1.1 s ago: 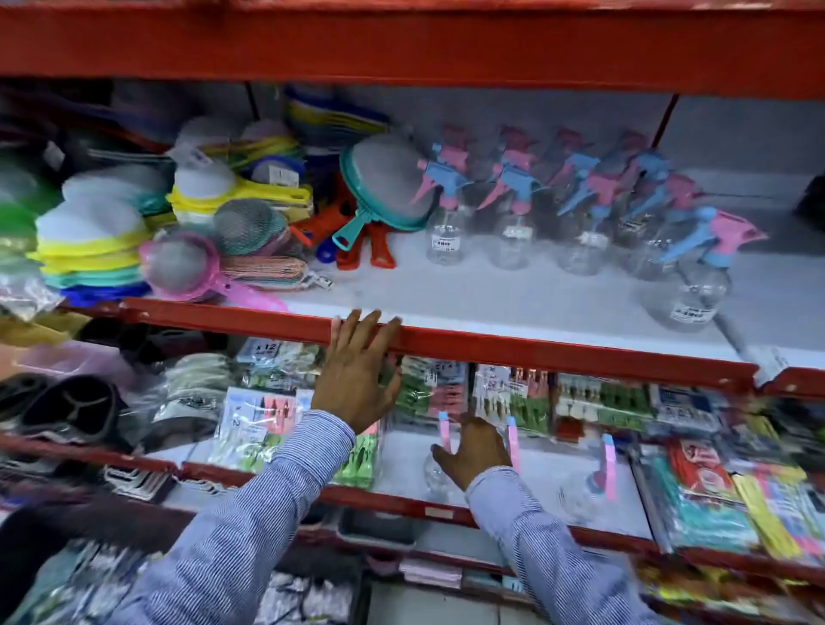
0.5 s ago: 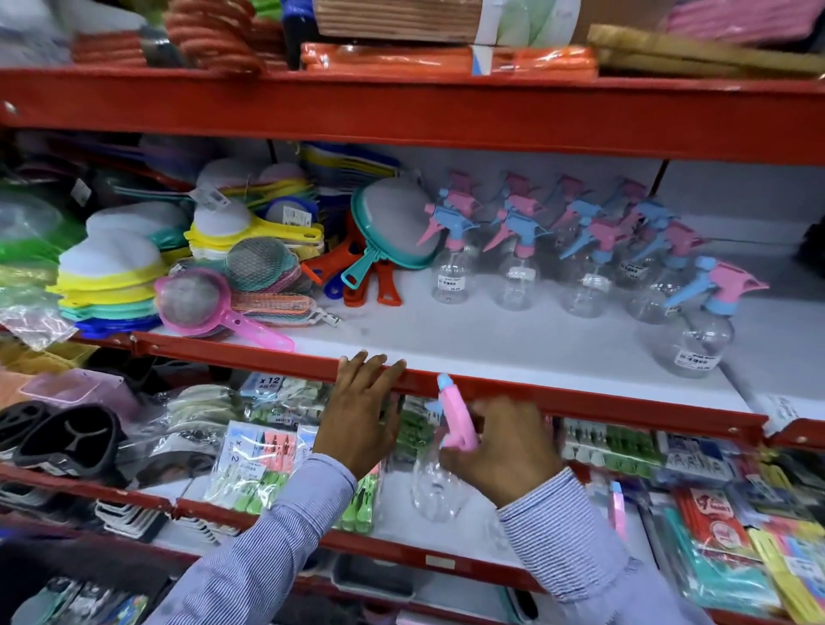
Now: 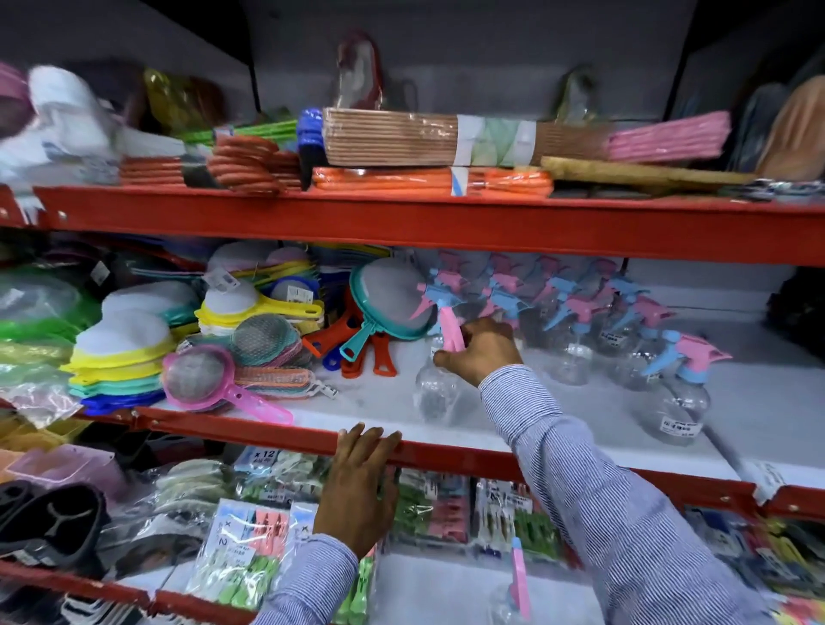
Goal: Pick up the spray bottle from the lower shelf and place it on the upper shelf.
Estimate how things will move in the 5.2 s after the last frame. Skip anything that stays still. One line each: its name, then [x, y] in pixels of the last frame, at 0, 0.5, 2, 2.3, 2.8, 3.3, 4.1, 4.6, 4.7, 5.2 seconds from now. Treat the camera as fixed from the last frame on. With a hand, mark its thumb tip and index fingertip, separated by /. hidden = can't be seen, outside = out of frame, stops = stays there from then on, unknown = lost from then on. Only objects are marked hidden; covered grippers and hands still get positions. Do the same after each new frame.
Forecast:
clear spray bottle with pink and blue trigger: [513, 593] [513, 593] [514, 598] [519, 582] [552, 384] [519, 379] stops
clear spray bottle with pink and blue trigger: outside outside outside outside outside outside outside outside outside [624, 603]
left hand: [388, 477]/[397, 436] [390, 471]/[397, 436] [453, 486]/[456, 438] [451, 488]/[457, 441] [454, 489]/[458, 444] [452, 487]/[459, 440] [453, 489]/[460, 441] [539, 500]/[524, 451] [535, 496]/[524, 450] [527, 499]/[525, 452]
right hand: [432, 359]/[452, 352] [414, 364]/[439, 350] [494, 598]/[523, 582] [511, 578]/[525, 570] [545, 370]/[561, 368] [502, 364]/[523, 354] [510, 367]/[547, 339] [647, 556]/[653, 545] [629, 582]/[644, 574] [612, 607]/[627, 600]

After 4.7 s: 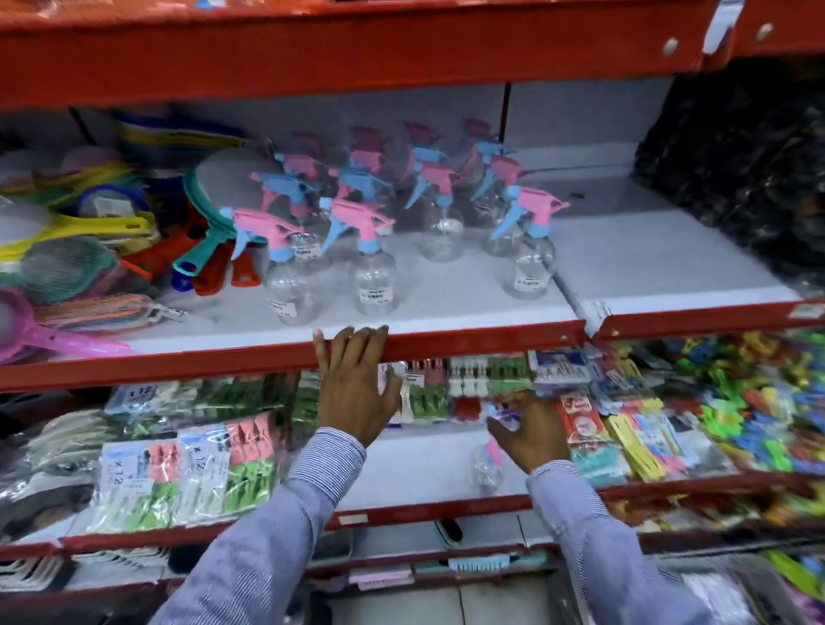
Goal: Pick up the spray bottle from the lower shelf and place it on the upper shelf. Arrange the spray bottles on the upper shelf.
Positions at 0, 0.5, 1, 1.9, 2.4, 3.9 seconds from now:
clear spray bottle with pink and blue trigger: [489, 460] [484, 439] [462, 260] [447, 254] stops
left hand: [394, 371]/[383, 332] [386, 375]/[382, 334] [386, 381]/[385, 334] [383, 376]/[385, 331] [384, 375]/[385, 331] [460, 289]/[448, 274]
right hand: [489, 422]/[503, 413] [474, 445]/[487, 436] [463, 252]/[476, 239] [437, 236]/[468, 206] [444, 238]/[474, 201] [480, 289]/[472, 274]

